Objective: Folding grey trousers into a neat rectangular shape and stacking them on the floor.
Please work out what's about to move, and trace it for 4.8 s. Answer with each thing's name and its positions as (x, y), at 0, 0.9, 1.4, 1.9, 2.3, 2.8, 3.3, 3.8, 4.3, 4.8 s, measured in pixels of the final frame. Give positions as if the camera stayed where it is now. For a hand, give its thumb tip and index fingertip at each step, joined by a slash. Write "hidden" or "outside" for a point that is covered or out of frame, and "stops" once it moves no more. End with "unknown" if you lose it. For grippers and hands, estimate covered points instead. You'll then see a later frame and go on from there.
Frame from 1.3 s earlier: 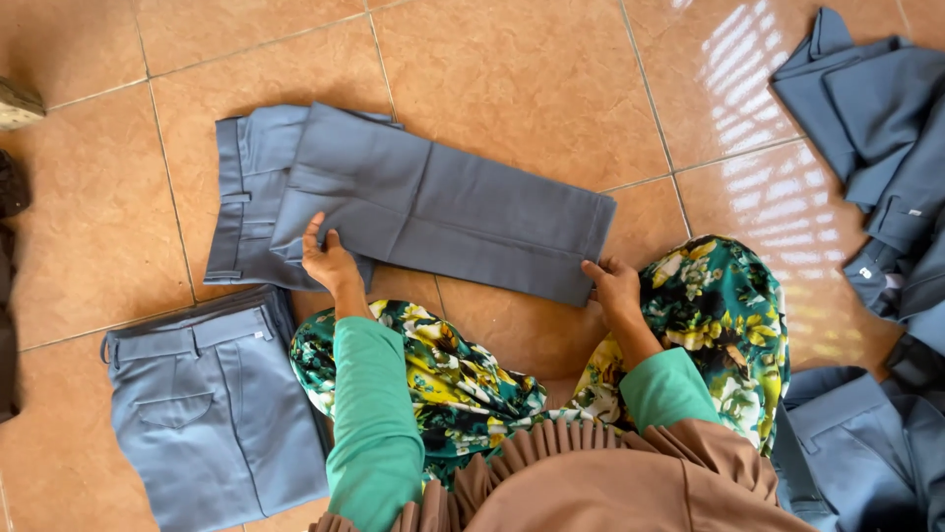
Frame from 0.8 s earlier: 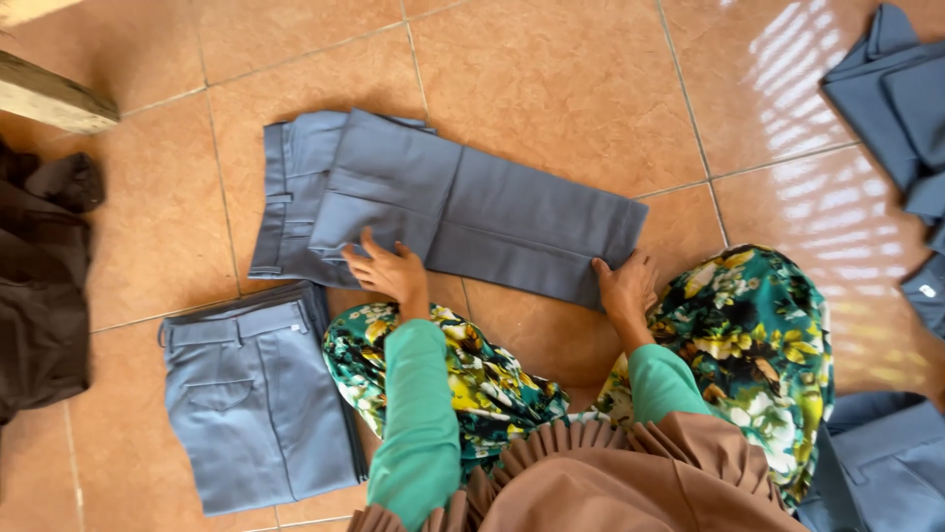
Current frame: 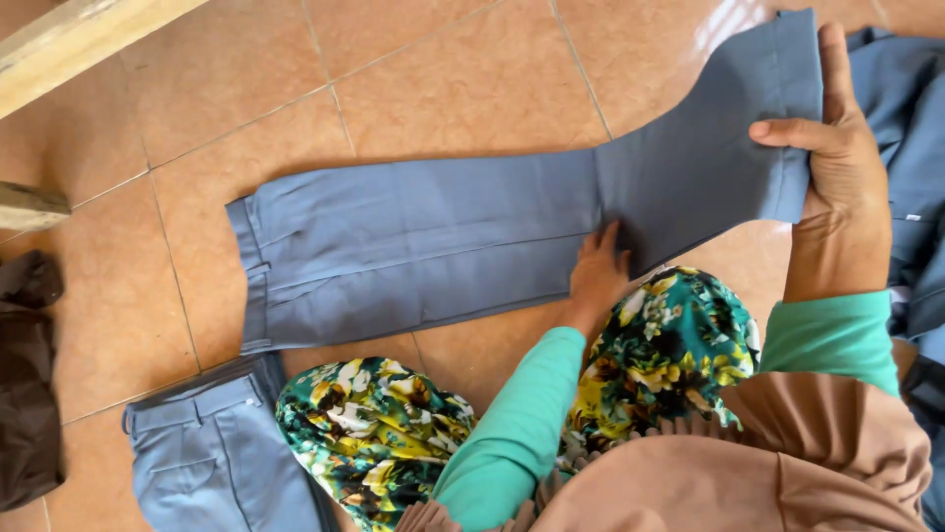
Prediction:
grey trousers: (517, 229) (463, 227) (464, 232) (481, 231) (492, 228) (494, 225) (484, 241) stops
left hand: (627, 254)/(615, 222) (472, 311)/(468, 299) (472, 317)/(467, 316) (469, 285)/(466, 268) (494, 287)/(485, 268) (459, 262)/(484, 256) (422, 307)/(405, 297) (447, 282)/(425, 260) (438, 277)/(417, 252) (428, 272)/(407, 248)
right hand: (752, 131)/(823, 22) (563, 223)/(572, 190) (624, 219)/(636, 193) (654, 201)/(662, 210) (646, 200)/(647, 179) (460, 247)/(468, 196) (552, 269)/(553, 244) (480, 286)/(474, 257) (441, 255)/(432, 223) (474, 238)/(468, 207)

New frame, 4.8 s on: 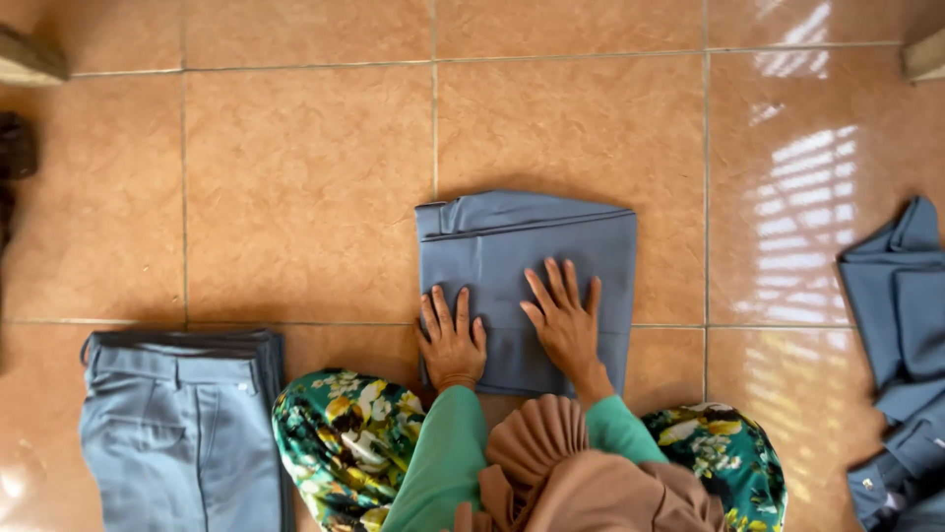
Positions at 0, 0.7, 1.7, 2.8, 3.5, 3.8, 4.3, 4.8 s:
grey trousers: (527, 287) (526, 287) (504, 324) (494, 328) (49, 449) (152, 466) (168, 458) (126, 474)
left hand: (476, 318)/(464, 287) (445, 324)/(409, 307) (532, 382)/(496, 321) (473, 411)/(450, 377) outside/(2, 527) outside outside (189, 436)/(147, 424)
right hand: (534, 297)/(540, 265) (538, 383)/(563, 336) (526, 415)/(531, 370) (586, 326)/(597, 326) (157, 335)/(160, 281) (215, 402)/(231, 353) (244, 394)/(243, 335) (206, 425)/(174, 393)

